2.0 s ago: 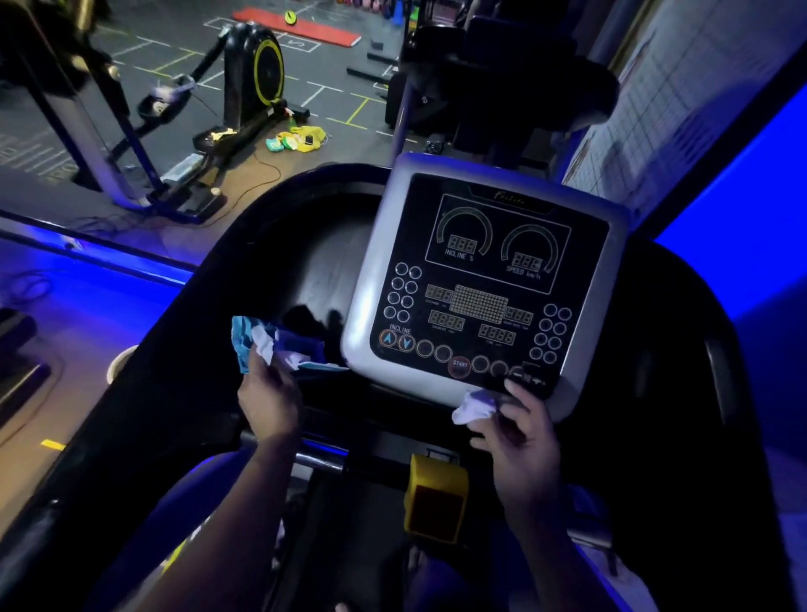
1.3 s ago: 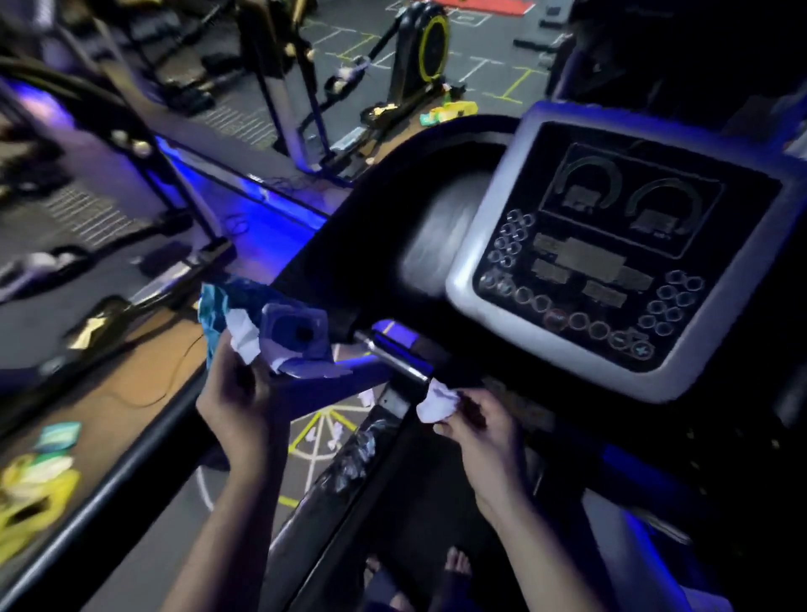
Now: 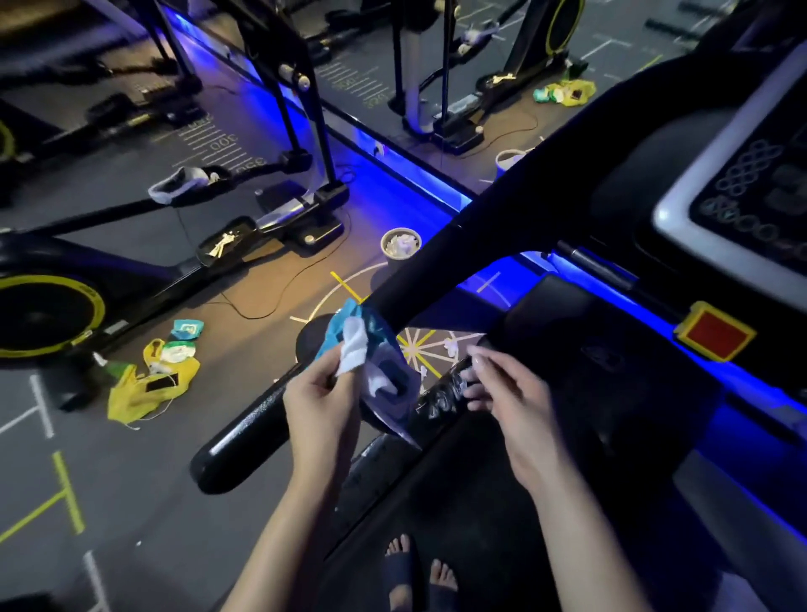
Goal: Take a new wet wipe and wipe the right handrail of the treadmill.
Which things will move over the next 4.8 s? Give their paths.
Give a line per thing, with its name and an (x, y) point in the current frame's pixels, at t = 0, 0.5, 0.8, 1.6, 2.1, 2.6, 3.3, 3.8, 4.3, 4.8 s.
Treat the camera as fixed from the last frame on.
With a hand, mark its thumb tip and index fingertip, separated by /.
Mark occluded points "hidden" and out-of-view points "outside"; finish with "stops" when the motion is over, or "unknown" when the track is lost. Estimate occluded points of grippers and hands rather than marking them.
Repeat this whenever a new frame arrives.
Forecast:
teal wet wipe pack with white lid: (369, 360) (513, 484) (489, 582) outside hidden hidden outside outside outside outside
white wet wipe: (353, 343) (520, 461) (497, 559) outside hidden hidden hidden hidden outside outside
left hand: (356, 333)/(354, 388) (513, 472)/(535, 464) (492, 591)/(521, 585) outside unknown
right hand: (479, 360)/(468, 351) (529, 478)/(537, 461) (518, 564)/(514, 564) outside unknown

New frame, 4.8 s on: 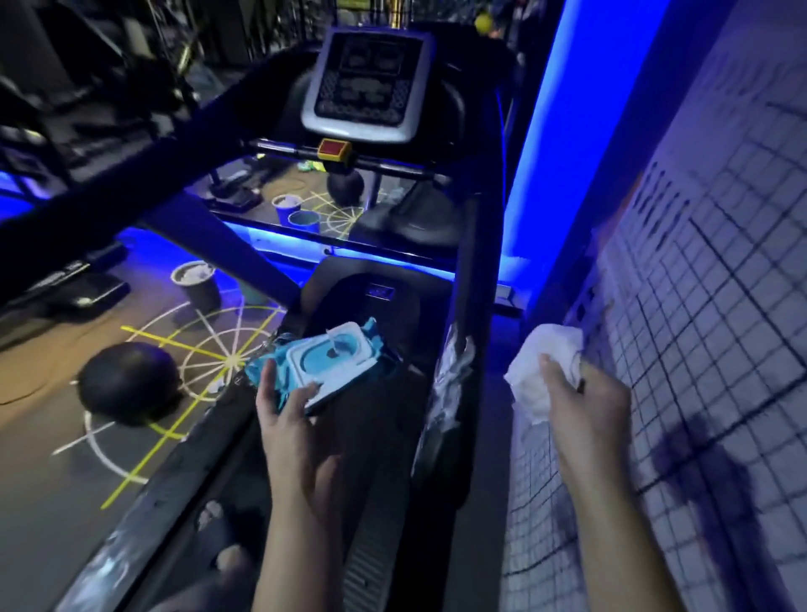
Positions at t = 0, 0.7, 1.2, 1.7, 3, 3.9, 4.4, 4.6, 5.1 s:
teal wet wipe pack with white lid: (322, 361) (327, 358) (323, 377) (325, 366) (339, 354) (341, 358) (340, 366) (340, 370) (330, 382)
white wet wipe: (543, 366) (503, 325) (483, 331) (468, 344) (464, 375) (453, 373) (462, 375) (441, 422) (441, 411)
left hand: (323, 384)/(281, 353) (328, 374)/(296, 347) (325, 398)/(293, 364) (328, 386)/(295, 354) (341, 375)/(312, 345) (345, 377)/(314, 347) (343, 384)/(315, 352) (340, 391)/(313, 362) (332, 400)/(303, 373)
right hand: (547, 355)/(554, 393) (507, 343)/(498, 335) (513, 347)/(477, 326) (493, 364)/(455, 343) (492, 378)/(462, 378) (481, 376)/(456, 370) (485, 380)/(460, 370) (464, 436)/(441, 427) (461, 417)/(447, 420)

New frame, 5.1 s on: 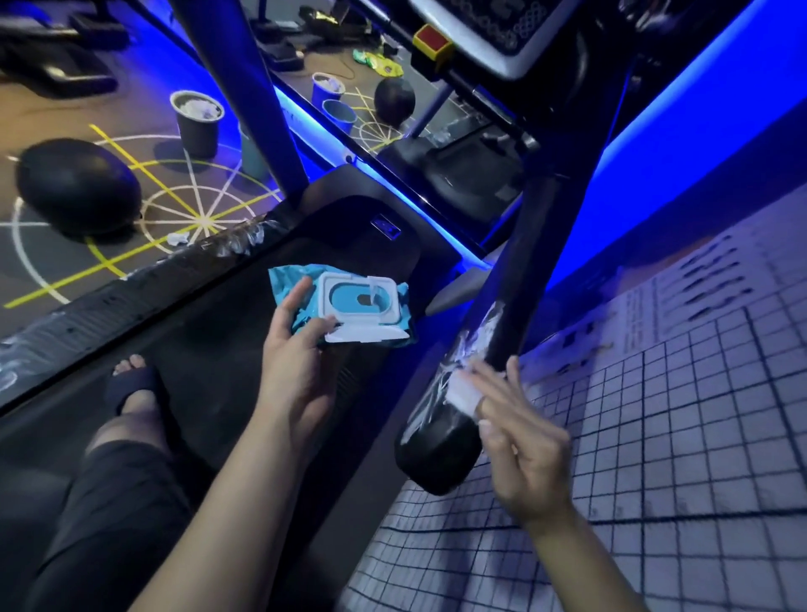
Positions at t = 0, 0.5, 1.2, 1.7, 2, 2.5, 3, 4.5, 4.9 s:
teal wet wipe pack with white lid: (347, 303) (373, 309) (369, 289) (382, 272) (387, 270) (390, 267) (400, 263) (390, 285) (394, 290)
white wet wipe: (464, 392) (491, 336) (500, 305) (476, 328) (488, 293) (474, 315) (459, 343) (460, 337) (454, 331)
left hand: (341, 324)/(320, 279) (364, 328)/(349, 281) (361, 308)/(350, 263) (374, 292)/(361, 249) (377, 289)/(365, 245) (383, 285)/(372, 242) (385, 277)/(376, 240) (366, 298)/(363, 262) (372, 299)/(373, 265)
right hand: (487, 411)/(463, 404) (512, 348)/(490, 344) (509, 319)/(491, 305) (497, 339)/(476, 339) (502, 302)/(480, 302) (491, 323)/(473, 325) (479, 346)/(461, 351) (466, 332)/(452, 330) (461, 313)/(458, 326)

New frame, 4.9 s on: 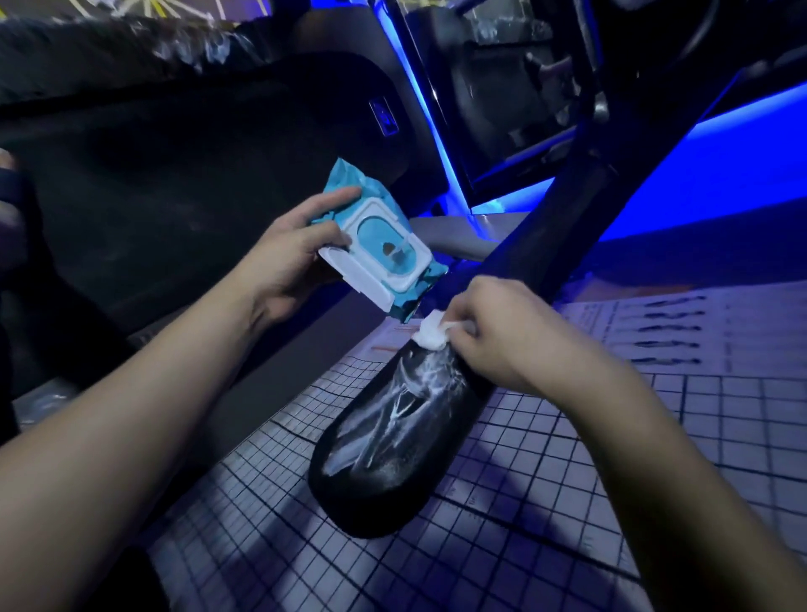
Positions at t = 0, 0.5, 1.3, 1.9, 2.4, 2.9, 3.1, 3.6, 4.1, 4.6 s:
teal wet wipe pack with white lid: (378, 242) (349, 243) (303, 255) (304, 277) (302, 277) (302, 267) (316, 277) (302, 282) (264, 301) (270, 312)
white wet wipe: (434, 332) (419, 344) (393, 388) (439, 340) (334, 431) (356, 428) (352, 416) (397, 341) (436, 307) (359, 380)
left hand: (347, 244)/(364, 196) (317, 245)/(335, 197) (263, 259)/(278, 207) (266, 279)/(286, 230) (263, 283)/(279, 233) (265, 271)/(283, 221) (279, 280)/(299, 229) (265, 292)/(260, 223) (227, 315)/(210, 253) (249, 324)/(255, 309)
right hand: (453, 318)/(440, 326) (427, 340)/(427, 341) (397, 402)/(375, 392) (449, 334)/(441, 338) (350, 434)/(327, 421) (384, 420)/(336, 430) (369, 414)/(348, 416) (419, 337)/(421, 348) (459, 317)/(445, 322) (382, 378)/(374, 384)

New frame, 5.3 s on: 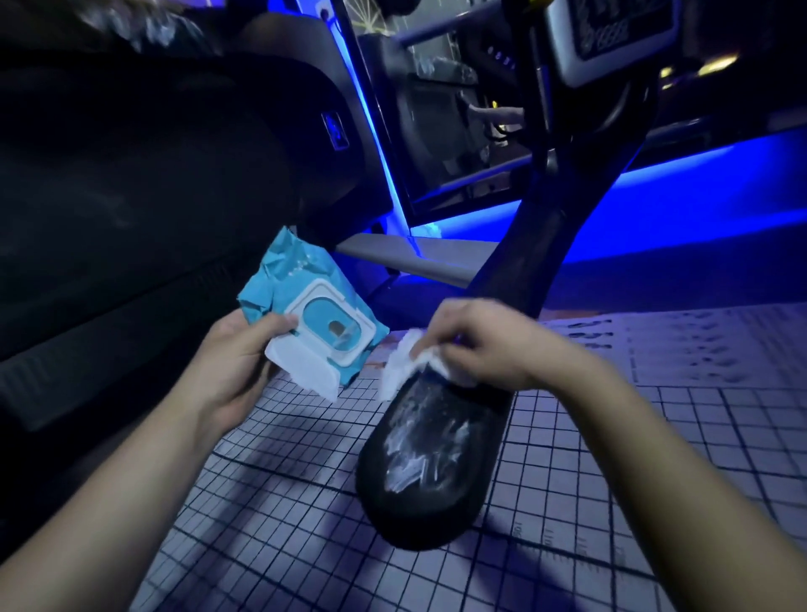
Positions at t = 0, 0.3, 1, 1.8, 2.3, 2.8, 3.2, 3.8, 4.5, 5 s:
teal wet wipe pack with white lid: (315, 313) (316, 299) (337, 299) (315, 288) (323, 308) (327, 331) (312, 342) (324, 357) (310, 317) outside
white wet wipe: (410, 361) (426, 328) (398, 353) (416, 365) (383, 442) (398, 429) (409, 458) (444, 439) (481, 394) (179, 285)
left hand: (295, 319)/(303, 300) (299, 304)/(306, 287) (323, 307)/(331, 286) (299, 298)/(303, 272) (308, 318)/(310, 290) (310, 342)/(312, 315) (296, 355)/(296, 327) (309, 370)/(308, 339) (294, 336)/(290, 302) outside
right hand: (445, 348)/(411, 352) (455, 334)/(428, 342) (427, 359)/(414, 362) (429, 369)/(423, 368) (393, 424)/(381, 429) (405, 411)/(394, 416) (433, 441)/(417, 431) (463, 423)/(443, 420) (512, 327)/(475, 331) (165, 313)/(180, 267)

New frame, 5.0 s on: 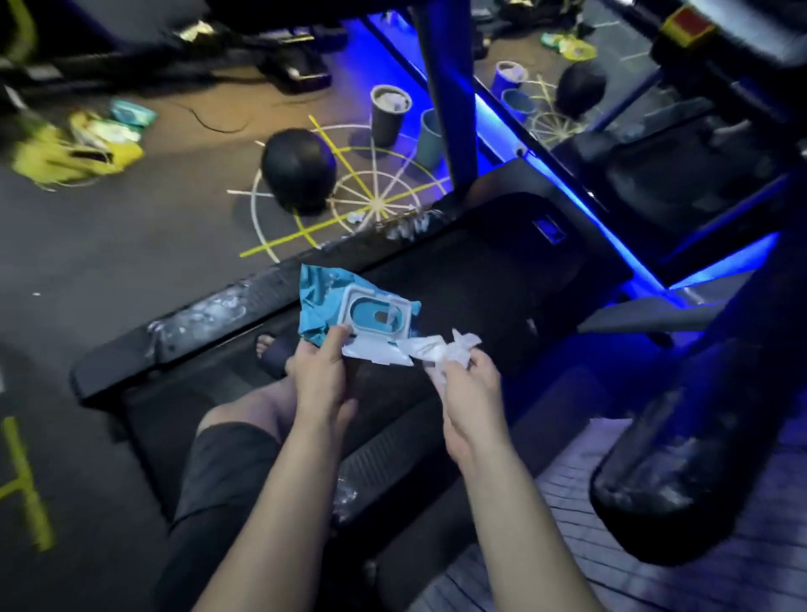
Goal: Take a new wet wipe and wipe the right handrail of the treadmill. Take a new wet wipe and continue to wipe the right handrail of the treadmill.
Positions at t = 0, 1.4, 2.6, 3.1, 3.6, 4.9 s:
teal wet wipe pack with white lid: (358, 315) (368, 230) (468, 376) (456, 393) (412, 409) (451, 358)
white wet wipe: hidden hidden hidden (492, 437) (479, 445) (596, 480)
left hand: (354, 325)/(342, 315) (370, 234)/(357, 239) (454, 363)/(472, 374) (455, 361)/(468, 372) (398, 379)/(435, 377) (452, 299)/(476, 313)
right hand: (440, 366)/(443, 342) (405, 251)/(394, 243) (489, 417)/(486, 420) (496, 435)/(498, 444) (498, 458)/(491, 451) (621, 463)/(599, 412)

